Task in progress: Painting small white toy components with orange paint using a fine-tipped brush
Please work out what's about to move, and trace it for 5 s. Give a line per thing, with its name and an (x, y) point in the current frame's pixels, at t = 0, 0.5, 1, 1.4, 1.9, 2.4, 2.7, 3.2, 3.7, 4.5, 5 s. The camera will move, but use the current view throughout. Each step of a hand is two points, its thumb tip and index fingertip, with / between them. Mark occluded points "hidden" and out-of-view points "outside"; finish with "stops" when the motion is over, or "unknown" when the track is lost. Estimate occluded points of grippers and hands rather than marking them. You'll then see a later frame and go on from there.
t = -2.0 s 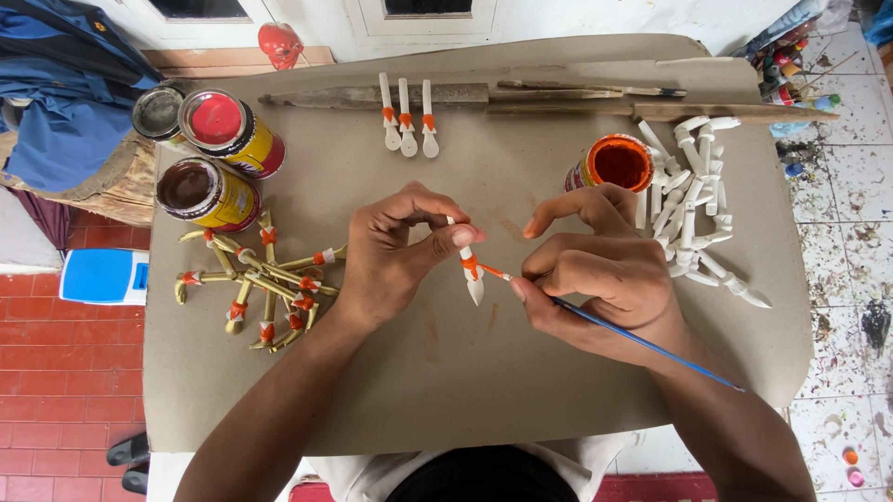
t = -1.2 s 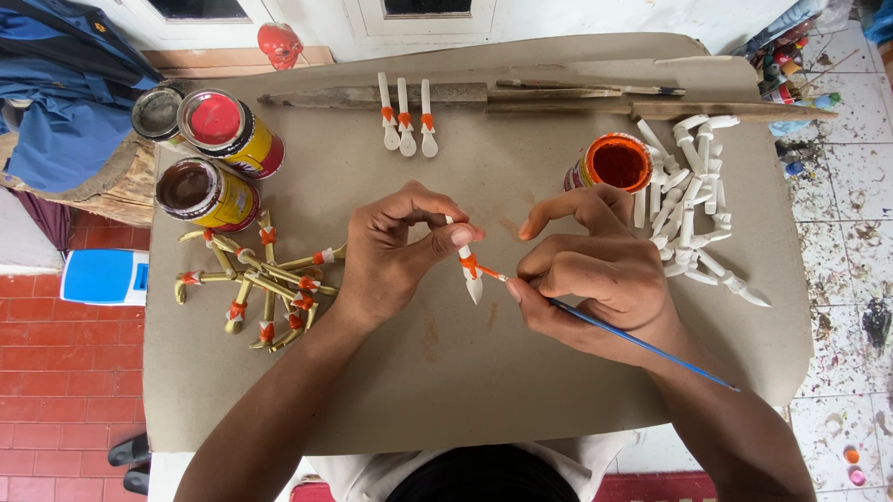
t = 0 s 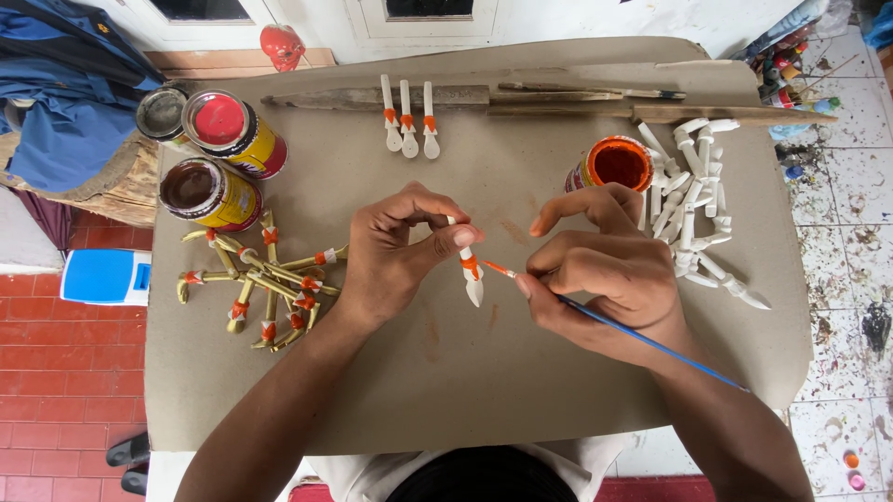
fine paintbrush with blue handle: (617, 325) (608, 332) (609, 335) (610, 330) (607, 330) (605, 329) (601, 331) stops

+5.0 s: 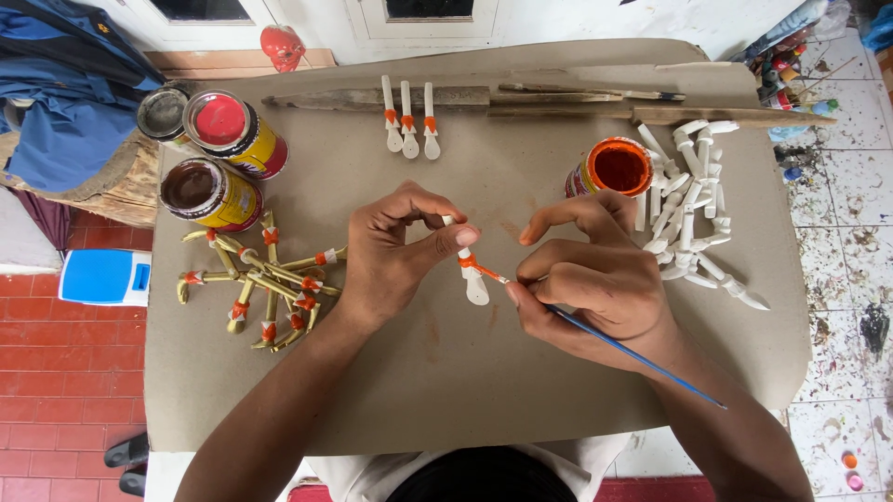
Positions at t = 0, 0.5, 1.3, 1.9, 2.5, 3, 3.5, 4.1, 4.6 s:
fine paintbrush with blue handle: (600, 336) (603, 337) (605, 337) (611, 314) (597, 320) (602, 320) (605, 310) (603, 312) (594, 322)
right hand: (508, 274)/(554, 307) (510, 277)/(557, 308) (512, 272)/(562, 308) (517, 275)/(555, 294) (503, 281)/(546, 296) (508, 281)/(550, 298) (512, 270)/(552, 289) (510, 268)/(548, 290) (501, 278)/(541, 302)

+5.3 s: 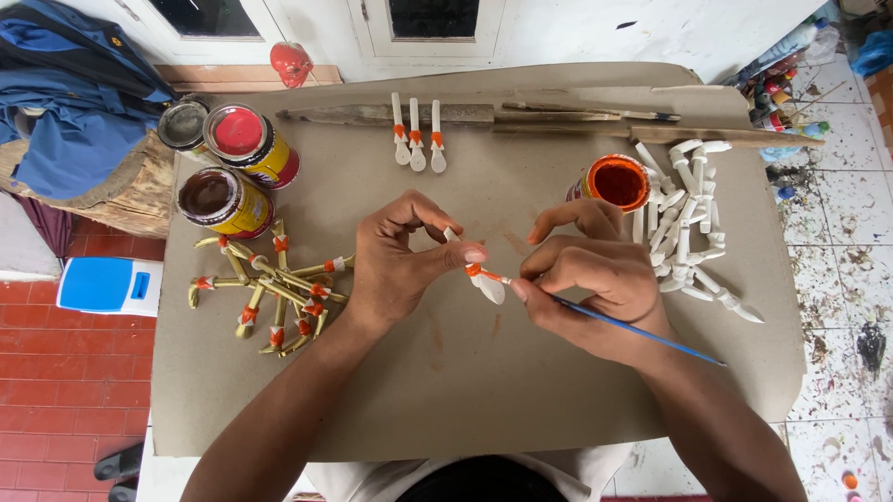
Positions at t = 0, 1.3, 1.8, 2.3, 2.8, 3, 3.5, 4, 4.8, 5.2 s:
fine paintbrush with blue handle: (601, 317) (594, 325) (614, 301) (619, 310) (616, 299) (614, 312) (608, 318) (599, 322) (586, 341) (590, 334)
left hand: (484, 252)/(454, 238) (485, 256)/(445, 242) (484, 256)/(459, 236) (483, 251)/(465, 232) (482, 249)/(471, 232) (482, 246)/(469, 233) (481, 244)/(462, 232) (482, 243)/(461, 230) (484, 257)/(453, 239) (488, 258)/(441, 248)
right hand: (511, 278)/(547, 299) (507, 277)/(544, 302) (527, 262)/(565, 278) (527, 274)/(565, 293) (529, 260)/(570, 278) (527, 259)/(564, 282) (527, 257)/(563, 285) (519, 262)/(553, 288) (504, 286)/(541, 312) (507, 284)/(551, 303)

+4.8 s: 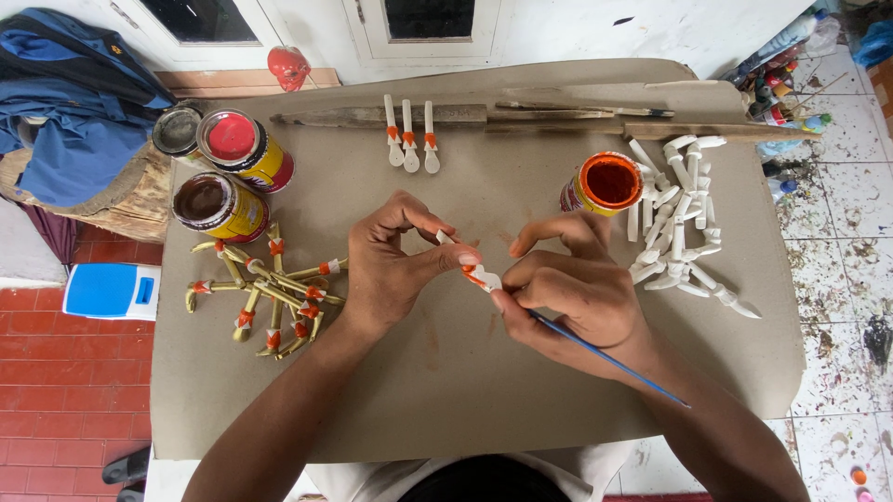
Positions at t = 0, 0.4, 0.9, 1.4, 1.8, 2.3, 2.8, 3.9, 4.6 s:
small white toy limb with orange band: (467, 264) (465, 264) (468, 262) (472, 262) (478, 260) (471, 255) (462, 219) (472, 231) (473, 232)
fine paintbrush with blue handle: (576, 339) (580, 332) (575, 345) (576, 348) (602, 321) (688, 232) (743, 193) (695, 174) (698, 171)
left hand: (476, 256)/(445, 240) (480, 258)/(433, 249) (477, 255)/(444, 240) (476, 250)/(457, 233) (478, 249)/(467, 232) (472, 243)/(458, 227) (455, 225)/(454, 210) (466, 233)/(468, 217) (470, 231)/(472, 219)
right hand: (494, 286)/(531, 311) (497, 283)/(541, 302) (492, 291)/(539, 313) (489, 297)/(536, 319) (510, 277)/(557, 296) (604, 186)/(645, 178) (683, 174)/(696, 151) (654, 167)/(663, 174) (652, 157)/(660, 164)

